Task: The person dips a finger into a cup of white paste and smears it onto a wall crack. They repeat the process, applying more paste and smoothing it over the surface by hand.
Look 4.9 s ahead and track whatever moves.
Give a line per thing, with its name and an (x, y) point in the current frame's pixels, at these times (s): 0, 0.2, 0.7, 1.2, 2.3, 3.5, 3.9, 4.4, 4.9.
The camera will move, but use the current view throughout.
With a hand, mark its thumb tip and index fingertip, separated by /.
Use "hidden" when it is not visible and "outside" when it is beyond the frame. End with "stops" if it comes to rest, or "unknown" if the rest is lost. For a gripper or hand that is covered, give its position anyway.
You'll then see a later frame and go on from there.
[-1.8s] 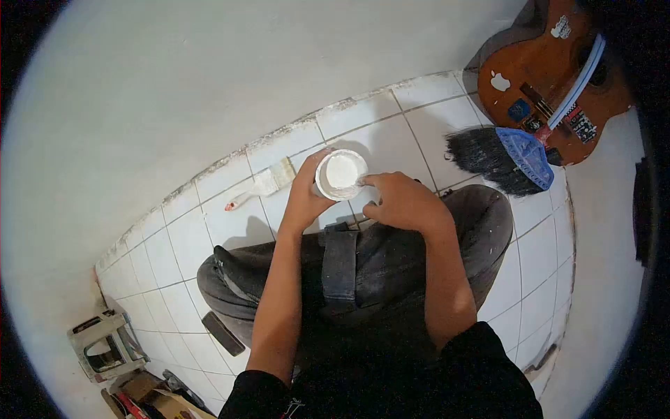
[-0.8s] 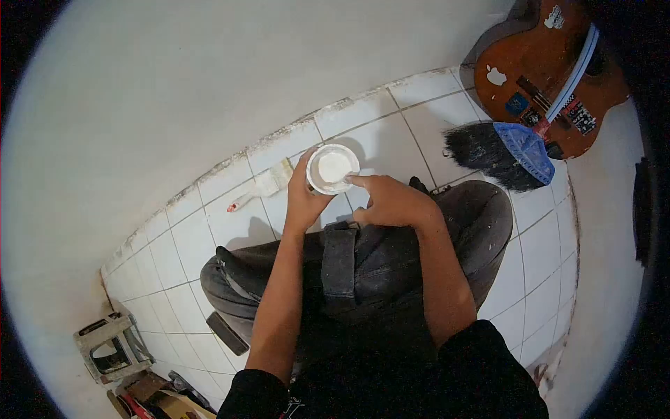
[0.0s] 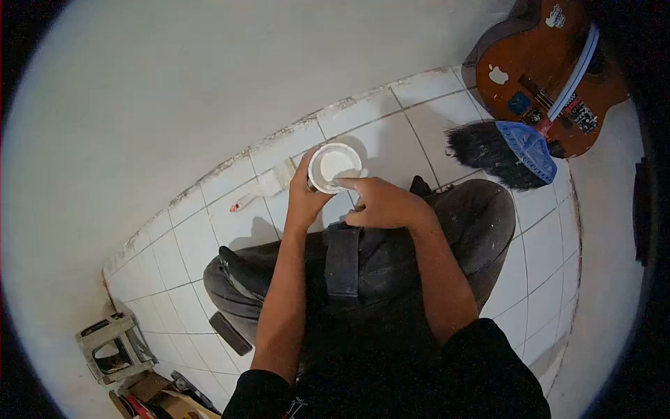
left hand: (344, 186)/(320, 146) (344, 185)/(323, 145) (343, 186)/(323, 147) (346, 189)/(329, 150) (342, 183)/(317, 145) (250, 229)/(204, 200) (164, 299)/(165, 298) (170, 281)/(169, 276) (172, 280)/(171, 275)
right hand: (352, 217)/(339, 181) (352, 219)/(338, 183) (346, 218)/(332, 181) (348, 219)/(341, 186) (354, 210)/(345, 179) (325, 217)/(278, 180) (202, 234)/(194, 200) (201, 197)/(176, 194) (198, 188)/(178, 189)

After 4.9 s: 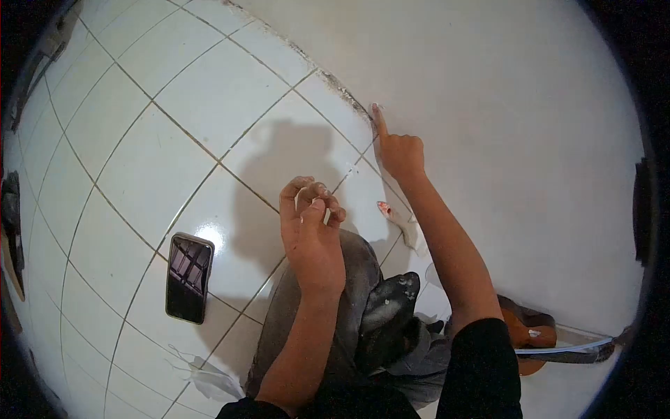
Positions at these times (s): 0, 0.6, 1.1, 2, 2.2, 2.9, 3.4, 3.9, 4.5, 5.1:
plastic cup of white paste: (435, 275) (435, 275) (435, 275) (435, 275) (435, 275) (435, 275) (435, 275) (435, 275) (446, 268) (442, 263)
left hand: (320, 204)/(306, 179) (322, 204)/(308, 179) (321, 204)/(306, 180) (323, 205)/(312, 180) (323, 205)/(312, 181) (301, 199)/(307, 180) (329, 218)/(334, 191) (452, 305)/(457, 271) (462, 299)/(469, 277) (457, 293)/(463, 270)
right hand: (386, 142)/(378, 107) (382, 150)/(377, 109) (397, 141)/(382, 106) (387, 141)/(379, 107) (391, 143)/(381, 108) (435, 210)/(443, 182) (502, 298)/(513, 284) (490, 286)/(482, 276) (489, 284)/(480, 271) (473, 291)/(476, 280)

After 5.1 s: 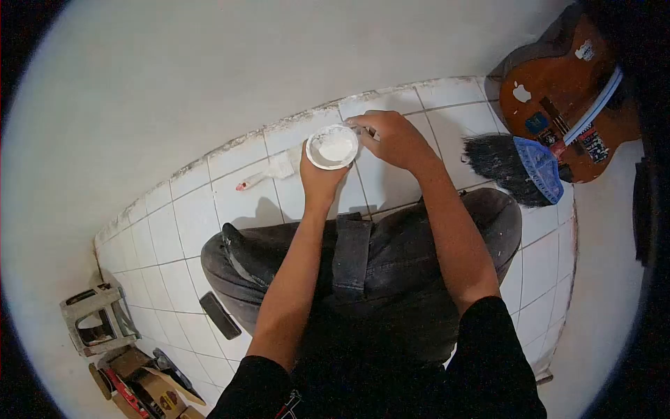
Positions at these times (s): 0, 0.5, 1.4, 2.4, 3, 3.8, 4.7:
plastic cup of white paste: (332, 147) (332, 146) hidden (343, 159) (349, 157) stops
right hand: (363, 134)/(351, 122) (356, 137)/(349, 116) (358, 145)/(344, 131) (361, 144)/(344, 139) (371, 136)/(348, 134) (370, 137)/(352, 139) (376, 138)/(361, 139)

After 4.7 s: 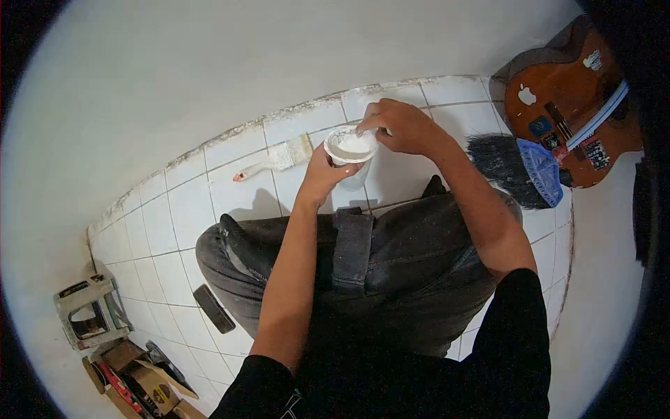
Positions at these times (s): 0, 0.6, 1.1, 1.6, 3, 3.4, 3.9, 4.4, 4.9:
plastic cup of white paste: (351, 148) (352, 147) (351, 148) (354, 147) (386, 142) stops
left hand: (358, 167)/(354, 139) (359, 166)/(354, 139) (358, 165)/(353, 141) (364, 167)/(355, 138) (163, 232)/(162, 221) (161, 238)/(162, 231) stops
right hand: (381, 133)/(365, 132) (381, 135)/(369, 133) (381, 136)/(372, 133) (386, 128)/(368, 121) (190, 196)/(183, 154) (205, 170)/(177, 169) (191, 151)/(174, 157) (193, 143)/(176, 151) (196, 150)/(179, 150)

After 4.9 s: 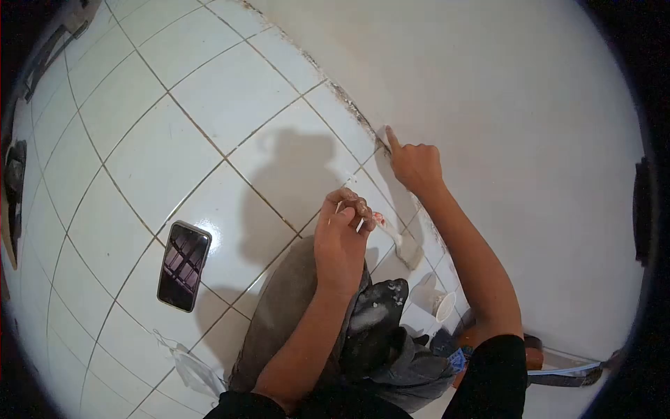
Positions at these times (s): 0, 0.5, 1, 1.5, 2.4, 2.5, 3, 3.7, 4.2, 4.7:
right hand: (399, 159)/(390, 129) (394, 168)/(381, 136) (380, 161)/(376, 130) (389, 164)/(384, 127) (385, 162)/(387, 125) (382, 158)/(385, 122) (387, 159)/(384, 126) (389, 159)/(383, 122) (410, 157)/(389, 120) (405, 166)/(390, 132)

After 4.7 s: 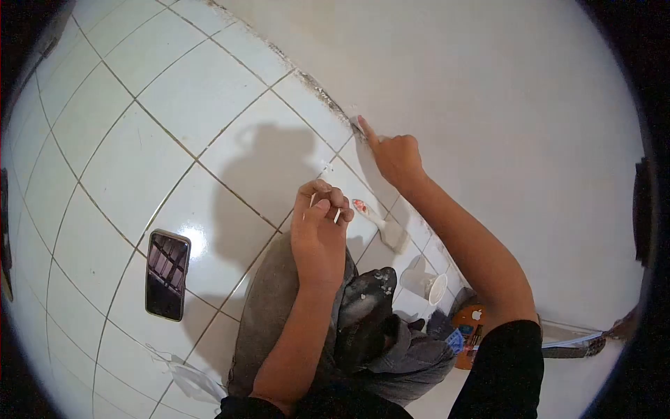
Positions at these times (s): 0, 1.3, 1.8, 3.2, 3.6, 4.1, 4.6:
left hand: (325, 205)/(324, 188) (331, 200)/(330, 183) (474, 309)/(465, 310) (425, 301)/(444, 273) (423, 303)/(441, 292) (422, 294)/(438, 277) (423, 299)/(445, 274)
right hand: (382, 151)/(364, 117) (467, 265)/(456, 251) (473, 308)/(473, 297) (455, 301)/(459, 286) (451, 303)/(457, 287) (458, 315)/(459, 302) (446, 317)/(447, 304)

